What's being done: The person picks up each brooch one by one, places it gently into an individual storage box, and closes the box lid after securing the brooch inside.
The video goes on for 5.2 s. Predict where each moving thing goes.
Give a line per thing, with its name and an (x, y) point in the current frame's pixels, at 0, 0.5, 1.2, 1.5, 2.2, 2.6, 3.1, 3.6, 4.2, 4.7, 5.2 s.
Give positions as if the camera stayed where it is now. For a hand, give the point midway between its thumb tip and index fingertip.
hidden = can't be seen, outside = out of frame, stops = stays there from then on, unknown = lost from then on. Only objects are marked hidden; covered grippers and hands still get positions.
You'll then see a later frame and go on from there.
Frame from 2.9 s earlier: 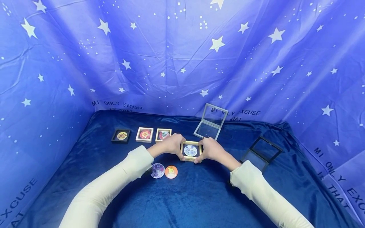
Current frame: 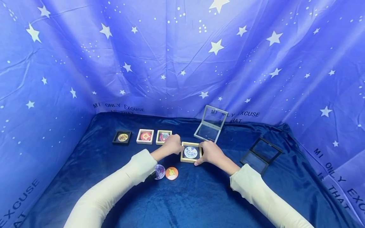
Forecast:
large cream display box with blue-white brooch: (191, 153) (191, 152) (188, 151) (184, 146) (156, 136) (138, 141) (129, 147) (126, 153) stops
left hand: (185, 150) (185, 151) (184, 150) (180, 145) (152, 133) (134, 138) (125, 144) (121, 151) stops
right hand: (201, 158) (202, 150) (223, 112) (228, 109) (230, 112) stops

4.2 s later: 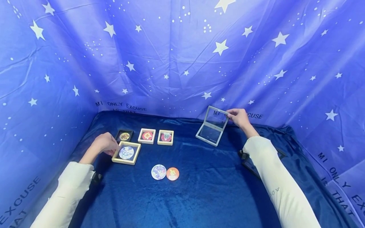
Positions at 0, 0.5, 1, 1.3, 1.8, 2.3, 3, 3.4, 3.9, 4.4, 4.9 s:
grey hinged display box: (212, 126) (212, 126) (212, 126) (212, 126) (211, 125) (205, 127) (198, 134) (197, 137) (196, 139) stops
left hand: (122, 152) (122, 152) (122, 152) (122, 152) (122, 151) (123, 149) (149, 140) (165, 152) (165, 168) (163, 175) (164, 176)
right hand: (233, 114) (232, 114) (232, 114) (232, 113) (231, 111) (224, 111) (215, 116) (213, 119) (212, 122) stops

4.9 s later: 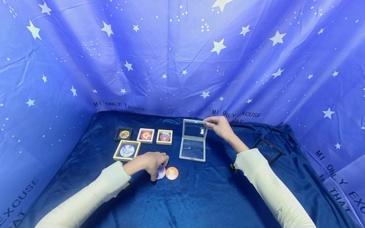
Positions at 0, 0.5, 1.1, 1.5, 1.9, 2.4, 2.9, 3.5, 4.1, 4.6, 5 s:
round purple brooch: (159, 172) (159, 170) (161, 160) (169, 151) (176, 147) (183, 145) (189, 145) (190, 147) stops
left hand: (163, 176) (163, 173) (166, 162) (174, 154) (182, 150) (189, 148) (195, 147) (196, 149) stops

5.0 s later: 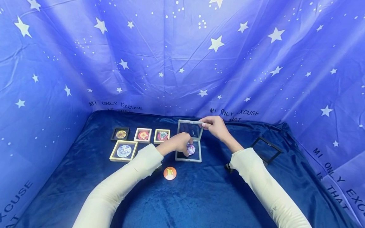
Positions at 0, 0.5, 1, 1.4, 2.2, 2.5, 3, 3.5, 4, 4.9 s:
left hand: (195, 150) (195, 151) (195, 151) (197, 149) (191, 118) (187, 123) (186, 123) (184, 123) (185, 126) (186, 126)

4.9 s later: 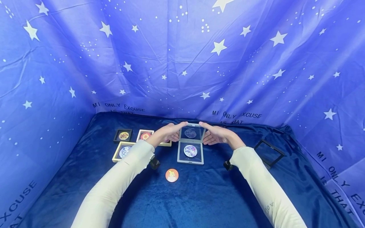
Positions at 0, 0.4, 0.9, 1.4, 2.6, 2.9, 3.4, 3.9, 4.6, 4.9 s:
grey hinged display box: (191, 143) (191, 144) (191, 146) (190, 149) (191, 151) stops
left hand: (188, 128) (188, 130) (189, 133) (188, 140) (187, 148) (188, 149) (188, 152) (188, 153) stops
right hand: (206, 131) (206, 132) (206, 134) (205, 138) (204, 148) (204, 149) (203, 152) stops

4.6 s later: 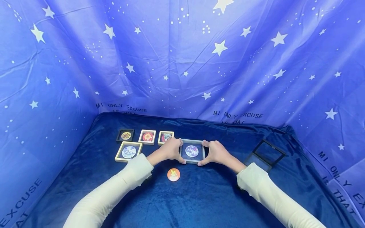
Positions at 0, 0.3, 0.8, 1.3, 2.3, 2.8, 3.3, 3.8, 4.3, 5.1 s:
grey hinged display box: (192, 151) (192, 152) (192, 151) (192, 151) (191, 150) (190, 144) (188, 136) stops
round purple brooch: (192, 151) (192, 151) (192, 151) (192, 151) (191, 149) (190, 143) (188, 135) stops
left hand: (189, 155) (189, 155) (189, 151) (184, 155) (184, 154) (183, 148) (182, 139) (182, 137) (182, 136) (181, 133)
right hand: (205, 153) (205, 153) (205, 153) (205, 153) (207, 146) (225, 130) (256, 131) (278, 143) (283, 148) (283, 150)

